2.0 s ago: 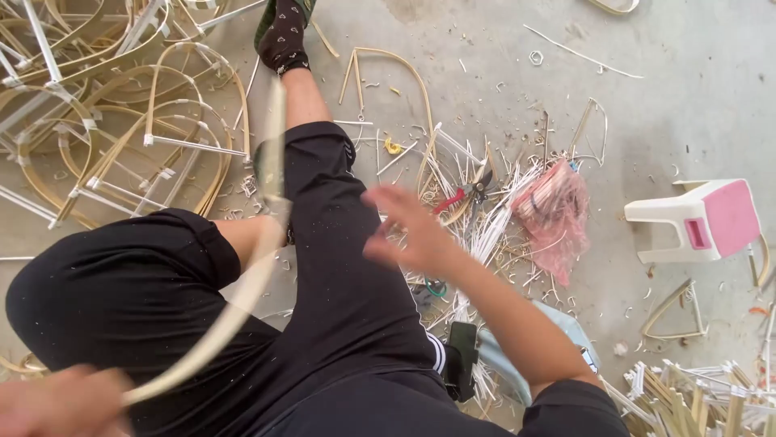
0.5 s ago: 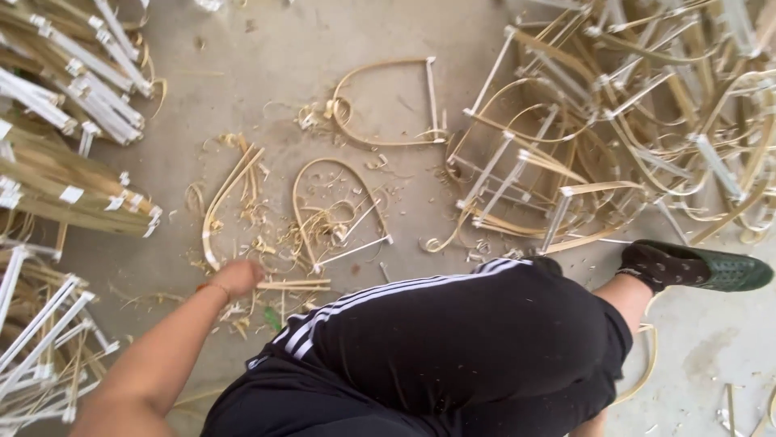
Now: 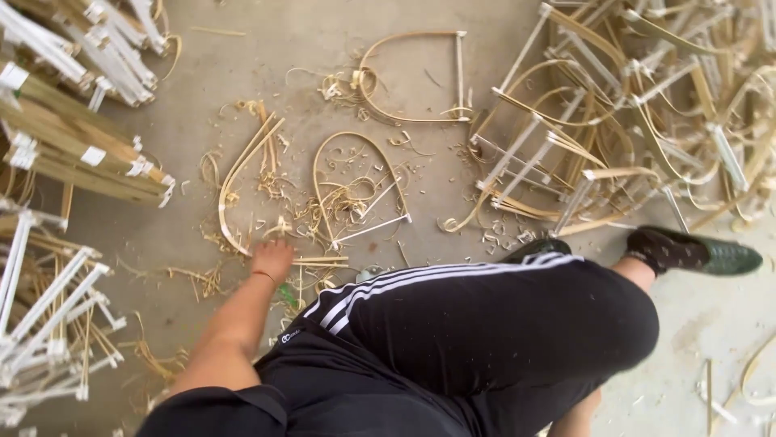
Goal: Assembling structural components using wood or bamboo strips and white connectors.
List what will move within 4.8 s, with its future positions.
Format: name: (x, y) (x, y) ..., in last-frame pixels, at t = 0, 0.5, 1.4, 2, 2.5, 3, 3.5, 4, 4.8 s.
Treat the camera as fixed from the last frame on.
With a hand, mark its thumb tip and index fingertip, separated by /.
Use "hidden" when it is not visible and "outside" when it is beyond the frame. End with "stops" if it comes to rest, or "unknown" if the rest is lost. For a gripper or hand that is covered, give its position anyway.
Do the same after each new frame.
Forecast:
taped bamboo strip bundle: (233, 243) (404, 178) (345, 161) (419, 255) (528, 392) (501, 304) (472, 290) (425, 287) (531, 332)
left hand: (285, 260)/(284, 253) (408, 205)/(407, 212) (316, 95)/(317, 117) unknown
right hand: (565, 349)/(563, 349) outside outside outside outside outside/(460, 422) outside/(463, 430) (450, 434)/(461, 433) (435, 416)/(439, 418)

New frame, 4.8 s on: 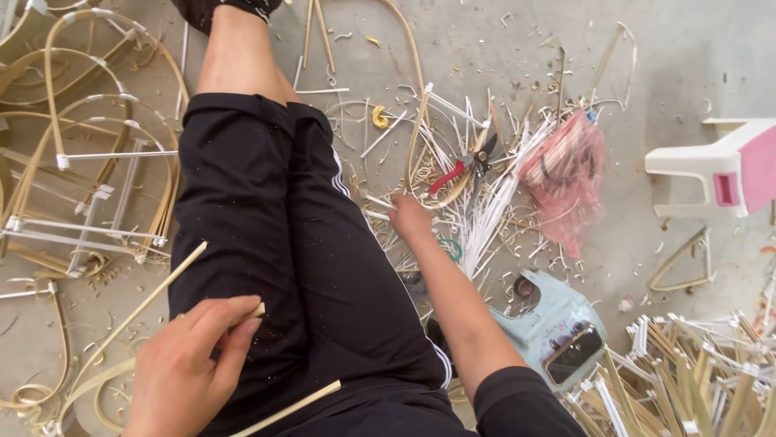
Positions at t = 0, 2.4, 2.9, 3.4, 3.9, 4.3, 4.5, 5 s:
taped bamboo strip bundle: (91, 382) hidden hidden hidden (156, 397) outside outside outside
white connector tie with curled ends: hidden hidden hidden hidden (341, 257) (318, 298) (312, 299) (319, 318)
right hand: (388, 210)/(393, 203) (445, 213)/(455, 195) unknown

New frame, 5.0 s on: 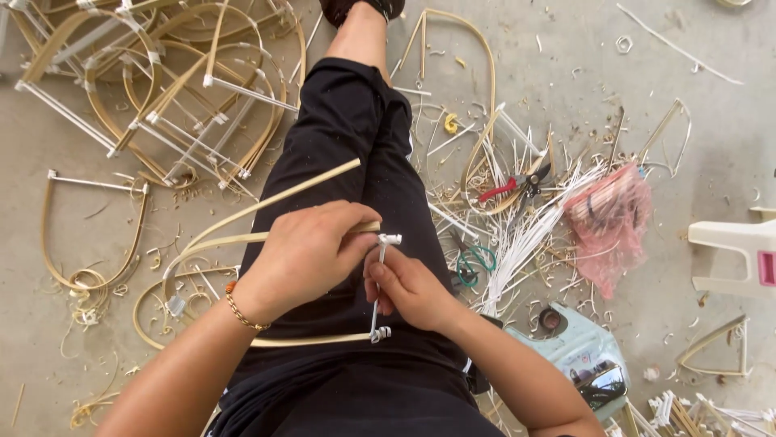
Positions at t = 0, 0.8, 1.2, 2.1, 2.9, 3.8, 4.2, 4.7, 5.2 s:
taped bamboo strip bundle: (172, 291) (186, 283) (187, 281) (179, 281) (173, 290) (174, 290) (179, 288) stops
left hand: (371, 234)/(373, 216) (383, 256)/(378, 243) (385, 256)/(380, 245) (379, 254)/(373, 245) (377, 240)/(374, 225) (384, 246)/(384, 240) (377, 248)/(386, 242) (375, 244)/(379, 232) (371, 238)/(376, 230)
right hand: (374, 264)/(370, 275) (434, 225)/(431, 220) (456, 202)/(446, 205) (403, 245)/(398, 236) (397, 235)/(389, 242) (395, 252)/(388, 253) (391, 242)/(397, 235) (397, 229)/(394, 223) (376, 251)/(376, 237)

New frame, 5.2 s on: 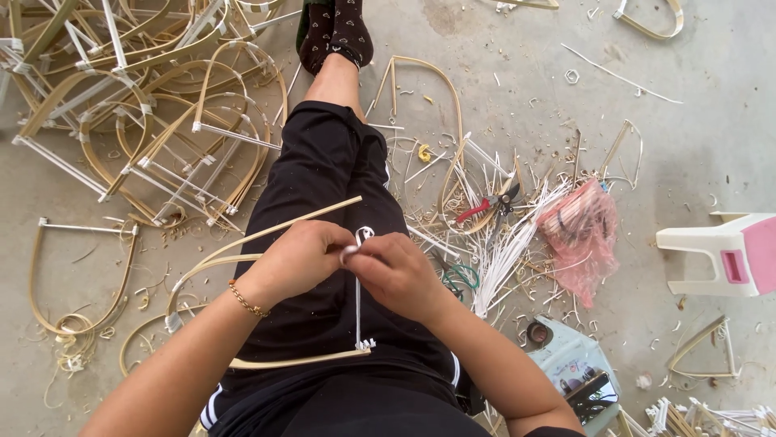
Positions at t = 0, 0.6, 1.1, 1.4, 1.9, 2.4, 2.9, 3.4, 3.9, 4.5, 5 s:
taped bamboo strip bundle: (172, 316) (172, 316) (181, 306) (184, 304) (179, 302) (179, 306) (195, 302) (189, 304) (180, 313) (177, 323) (176, 325)
white connector tie with curled ends: (358, 301) (353, 297) (360, 298) (362, 298) (359, 298) (358, 306) (377, 326) (363, 308) (361, 298) (354, 299) (356, 309)
left hand: (349, 256)/(354, 249) (345, 263)/(355, 254) (353, 258)/(362, 252) (358, 261)/(365, 256) (363, 255)/(359, 246) (364, 261)/(355, 260) (388, 281)/(381, 284) (371, 267)/(361, 265) (359, 250)/(358, 242) (347, 249)/(349, 242) (350, 278)/(342, 275)
right hand: (355, 266)/(352, 252) (352, 315)/(339, 297) (372, 240)/(361, 251) (371, 231)/(364, 239) (383, 285)/(373, 276) (369, 245)/(358, 252) (375, 215)/(373, 223) (356, 239)/(352, 243) (374, 240)/(372, 236) (372, 295)/(367, 285) (372, 249)/(356, 247)

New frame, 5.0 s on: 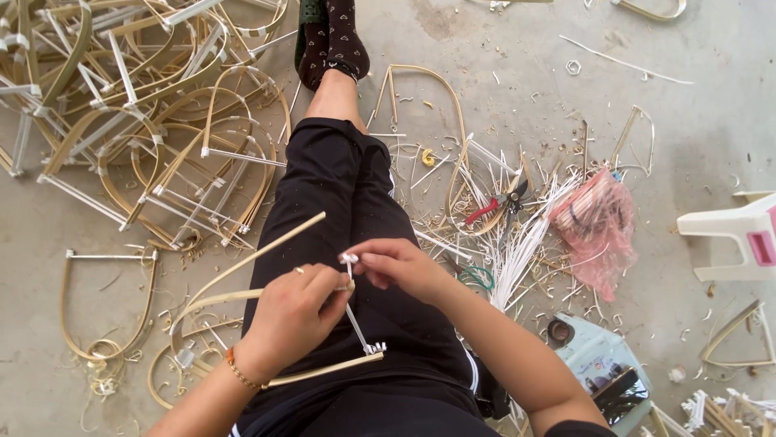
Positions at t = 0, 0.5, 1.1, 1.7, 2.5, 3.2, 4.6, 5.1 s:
left hand: (347, 290)/(338, 287) (348, 295)/(342, 289) (352, 290)/(344, 283) (353, 289)/(343, 282) (358, 295)/(348, 288) (350, 288)/(344, 281) (352, 277)/(344, 270) (350, 278)/(341, 274)
right hand: (370, 260)/(355, 259) (374, 280)/(360, 279) (398, 257)/(390, 265) (355, 263)/(348, 262) (366, 268)/(356, 274) (354, 259)/(352, 260) (363, 265)/(353, 256) (362, 271)/(353, 269)

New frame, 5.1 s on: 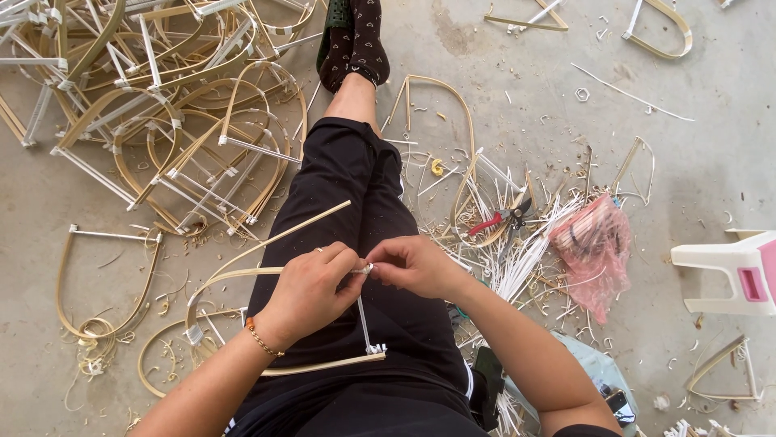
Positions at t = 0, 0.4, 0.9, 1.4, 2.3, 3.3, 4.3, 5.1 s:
taped bamboo strip bundle: (193, 328) (195, 328) (196, 320) (205, 326) (201, 327) (242, 356) (175, 359) (173, 350)
white connector tie with curled ends: (363, 313) (362, 313) (362, 309) (366, 316) (361, 310) (340, 274) (357, 342) (355, 336)
green-handled scissors: (482, 284) (482, 284) (482, 284) (482, 284) (482, 284) (476, 294) (424, 312) (449, 295)
left hand: (363, 275)/(355, 271) (365, 278)/(355, 272) (353, 271)/(364, 256) (351, 288)/(369, 273) (356, 287)/(350, 268) (301, 248)/(305, 220) (351, 334)/(363, 283) (347, 320)/(360, 278)
right hand: (373, 270)/(364, 267) (373, 267)/(368, 264) (374, 270)/(364, 262) (359, 267)/(351, 276) (352, 243)/(351, 266) (463, 306)/(463, 283) (416, 341)/(398, 304) (420, 316)/(417, 291)

